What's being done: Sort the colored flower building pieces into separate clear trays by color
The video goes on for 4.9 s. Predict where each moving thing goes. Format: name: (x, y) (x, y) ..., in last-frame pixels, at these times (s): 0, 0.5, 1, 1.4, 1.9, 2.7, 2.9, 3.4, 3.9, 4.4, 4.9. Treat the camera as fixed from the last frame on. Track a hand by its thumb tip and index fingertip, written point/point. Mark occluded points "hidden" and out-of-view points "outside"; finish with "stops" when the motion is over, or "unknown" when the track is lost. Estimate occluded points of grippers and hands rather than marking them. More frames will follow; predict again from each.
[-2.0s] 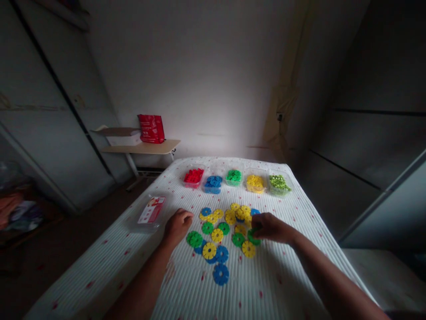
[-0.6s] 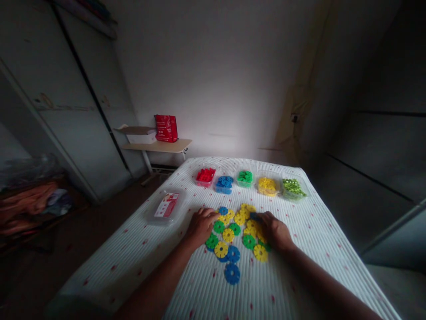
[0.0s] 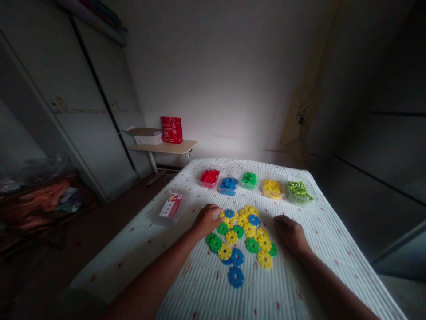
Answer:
blue flower piece: (229, 213) (230, 213) (241, 214) (251, 215) (232, 185) hidden hidden hidden hidden hidden hidden
blue flower piece: (254, 220) (254, 220) (256, 220) (254, 217) (233, 185) hidden hidden hidden hidden hidden hidden
left hand: (221, 218)/(225, 213) (231, 218)/(229, 213) (256, 226)/(256, 219) (253, 223)/(255, 213) (233, 185)/(232, 176) (204, 213)/(208, 212) stops
right hand: (278, 223)/(274, 222) (278, 224)/(273, 223) (277, 224)/(272, 223) (277, 224)/(272, 223) (278, 224)/(272, 224) (277, 226)/(271, 224) (276, 225)/(271, 225) (264, 231)/(265, 232) (266, 231)/(265, 235) (266, 234)/(266, 233) (270, 249)/(264, 238)

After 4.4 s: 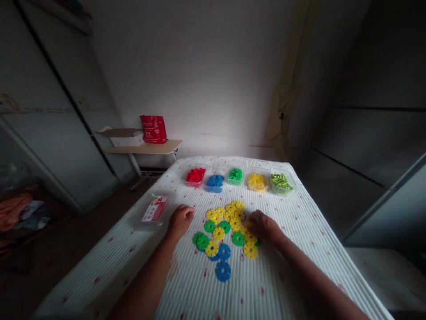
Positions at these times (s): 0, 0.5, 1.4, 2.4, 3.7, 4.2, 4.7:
yellow flower piece: (212, 249) (212, 249) (212, 249) (212, 249) (210, 254) (208, 259) (208, 259)
yellow flower piece: (250, 235) (252, 233) (260, 184) hidden hidden hidden hidden
yellow flower piece: (247, 228) (251, 231) (258, 183) hidden hidden hidden hidden
green flower piece: (224, 227) (224, 227) (224, 227) (224, 227) (221, 230) (216, 238) (215, 238)
yellow flower piece: (218, 234) (218, 234) (218, 234) (218, 234) (214, 243) (210, 246) (211, 247)
left hand: (191, 213)/(195, 213) (191, 214)/(195, 213) (191, 214)/(195, 213) (204, 229)/(209, 221) (215, 235)/(220, 234) (216, 232)/(217, 233) (217, 237)/(222, 236)
right hand: (251, 226)/(251, 225) (254, 240)/(248, 230) (262, 182)/(266, 179) (257, 213)/(254, 214) (247, 222)/(241, 224) (246, 224)/(241, 230) (243, 228)/(239, 236)

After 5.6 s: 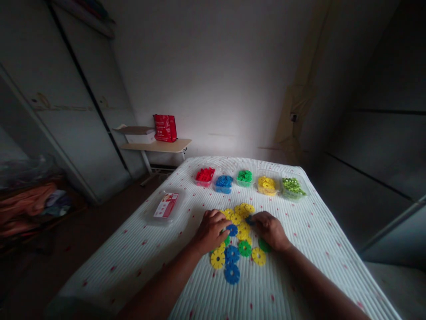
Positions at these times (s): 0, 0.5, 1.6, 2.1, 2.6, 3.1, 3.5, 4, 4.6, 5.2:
blue flower piece: (232, 274) (232, 274) (232, 274) (232, 274) (232, 274) (233, 271) (253, 244) stops
blue flower piece: (232, 253) (232, 253) (232, 253) (232, 253) (232, 253) (232, 254) (249, 235) stops
yellow flower piece: (218, 260) (218, 260) (218, 260) (218, 260) (218, 260) (219, 261) (227, 249) (236, 236) stops
green flower piece: (245, 249) (245, 249) (245, 249) (245, 249) (245, 249) (245, 249) (268, 242) stops
green flower piece: (264, 244) (264, 244) (264, 244) (264, 244) (264, 244) (264, 244) (258, 228) (264, 225) stops
yellow flower piece: (258, 256) (258, 256) (258, 256) (258, 256) (258, 256) (258, 256) (258, 256) (261, 254) (259, 233) (259, 232)
blue flower piece: (232, 230) (232, 230) (232, 229) (224, 186) hidden hidden hidden hidden hidden hidden
blue flower piece: (250, 220) (250, 220) (234, 228) (225, 186) hidden hidden hidden hidden hidden hidden
left hand: (229, 233)/(233, 226) (232, 236)/(232, 226) (228, 231)/(229, 230) (221, 187)/(220, 188) (214, 196)/(216, 194) (227, 285)/(230, 239) (241, 230)/(241, 213) (213, 211)/(214, 206) stops
right hand: (257, 221)/(251, 222) (253, 222)/(253, 219) (241, 232)/(238, 233) (254, 218)/(250, 219) (261, 215)/(258, 216) (258, 231)/(255, 222) (265, 219)/(262, 221) (263, 262)/(260, 251) (263, 231)/(254, 229) (265, 228)/(256, 221)

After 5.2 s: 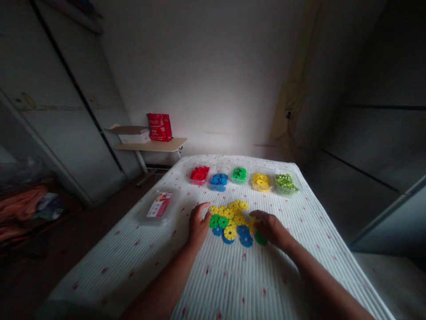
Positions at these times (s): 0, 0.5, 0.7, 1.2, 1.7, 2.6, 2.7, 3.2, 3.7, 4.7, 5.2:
yellow flower piece: (252, 228) (247, 225) (248, 225) (262, 183) hidden hidden hidden hidden hidden hidden hidden
green flower piece: (214, 221) (214, 221) (214, 221) (214, 221) (214, 221) (213, 221) (212, 221) (213, 221) (217, 220) (238, 172) hidden
left hand: (209, 212)/(210, 205) (209, 212)/(210, 205) (209, 212)/(210, 205) (208, 213)/(210, 205) (207, 213)/(209, 206) (215, 227)/(212, 219) (214, 226)/(212, 220) (213, 227)/(210, 221) (218, 226)/(216, 218) (237, 177)/(237, 169) (215, 193)/(218, 189)
right hand: (258, 224)/(249, 218) (251, 228)/(247, 222) (252, 228)/(250, 226) (265, 179)/(270, 174) (267, 211)/(263, 212) stops

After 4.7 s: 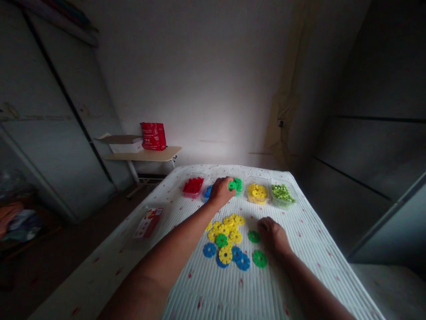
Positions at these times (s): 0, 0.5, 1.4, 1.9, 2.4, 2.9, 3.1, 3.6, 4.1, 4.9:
yellow flower piece: (239, 220) (239, 220) (239, 220) (239, 220) (239, 220) (237, 218) (237, 218) (241, 217) (261, 190) hidden
left hand: (232, 189)/(232, 181) (209, 207)/(213, 203) (192, 225)/(197, 223) stops
right hand: (262, 226)/(259, 228) (262, 226)/(258, 229) (256, 237)/(253, 235) (256, 237)/(254, 235) (245, 219)/(241, 212) (240, 218)/(234, 214) (242, 221)/(238, 216) (245, 221)/(246, 222) (262, 192)/(266, 187) (230, 254)/(228, 238)

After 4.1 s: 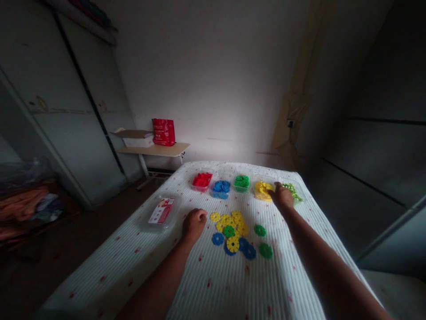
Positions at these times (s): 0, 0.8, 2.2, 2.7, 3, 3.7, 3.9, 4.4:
green flower piece: (260, 230) (260, 230) (260, 230) (260, 230) (260, 230) (260, 230) (260, 231) (264, 247)
yellow flower piece: (243, 229) (241, 231) (244, 227) (260, 208) (267, 186) hidden hidden hidden
right hand: (269, 190)/(274, 185) (238, 244)/(236, 230) (249, 230)/(248, 234) (264, 210)/(265, 213) (270, 187)/(269, 183) (262, 232)/(259, 228) (263, 233)/(262, 231) (274, 254)/(267, 248)

